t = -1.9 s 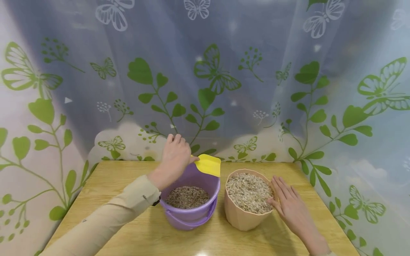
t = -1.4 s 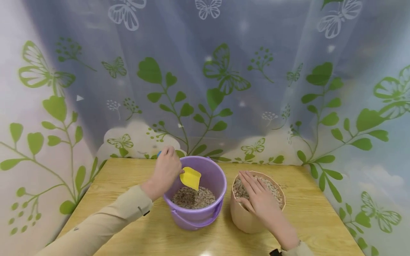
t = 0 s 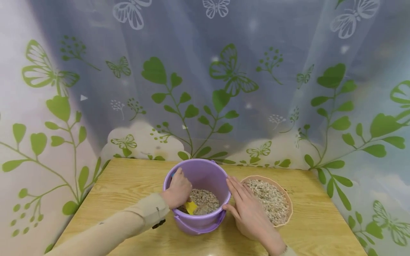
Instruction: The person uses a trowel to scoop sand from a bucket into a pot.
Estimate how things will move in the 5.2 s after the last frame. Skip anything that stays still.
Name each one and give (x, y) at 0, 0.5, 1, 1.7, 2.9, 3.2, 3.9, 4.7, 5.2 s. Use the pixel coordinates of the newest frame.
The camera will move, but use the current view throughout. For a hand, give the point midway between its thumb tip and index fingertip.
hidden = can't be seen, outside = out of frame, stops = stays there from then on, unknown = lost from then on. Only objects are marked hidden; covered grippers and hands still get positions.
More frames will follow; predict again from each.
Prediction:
yellow toy trowel with blue handle: (189, 205) (196, 199) (201, 194) (200, 184) (190, 185) (190, 186) (193, 183) (230, 178) (252, 187)
left hand: (187, 193) (192, 189) (194, 186) (188, 179) (178, 181) (178, 182) (181, 180) (216, 174) (239, 180)
right hand: (225, 188) (224, 188) (224, 188) (224, 188) (228, 189) (250, 189) (278, 195) stops

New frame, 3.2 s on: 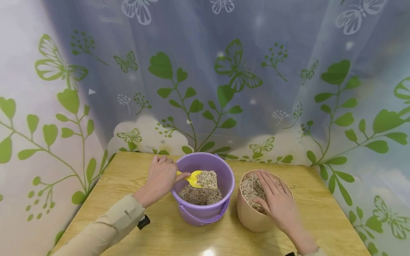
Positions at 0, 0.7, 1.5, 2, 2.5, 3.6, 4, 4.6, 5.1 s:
yellow toy trowel with blue handle: (194, 178) (197, 176) (234, 172) (255, 180) (263, 184) (260, 189) (251, 184) (246, 176) (248, 166)
left hand: (183, 174) (186, 173) (219, 167) (242, 174) (253, 179) (249, 180) (241, 175) (236, 166) (238, 148)
right hand: (253, 182) (280, 189) stops

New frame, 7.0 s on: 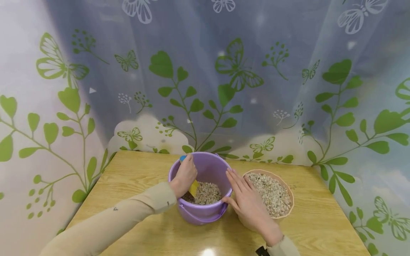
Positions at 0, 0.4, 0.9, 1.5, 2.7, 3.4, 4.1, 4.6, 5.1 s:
yellow toy trowel with blue handle: (193, 186) (197, 185) (203, 189) (205, 189) (196, 179) (200, 178) (237, 172) (261, 176) (262, 180)
left hand: (189, 169) (191, 169) (200, 176) (197, 180) (183, 175) (186, 173) (222, 165) (245, 168) (250, 170)
right hand: (224, 181) (224, 181) (224, 182) (224, 181) (224, 182) (270, 185) (283, 191) stops

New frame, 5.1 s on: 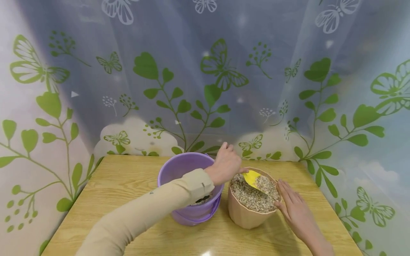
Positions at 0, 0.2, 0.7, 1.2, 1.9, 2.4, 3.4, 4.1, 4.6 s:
yellow toy trowel with blue handle: (250, 177) (251, 180) (253, 175) (250, 171) (243, 166) (237, 168) (218, 162) (192, 175) hidden
left hand: (238, 169) (240, 171) (242, 168) (239, 163) (230, 156) (225, 158) (205, 155) (181, 169) unknown

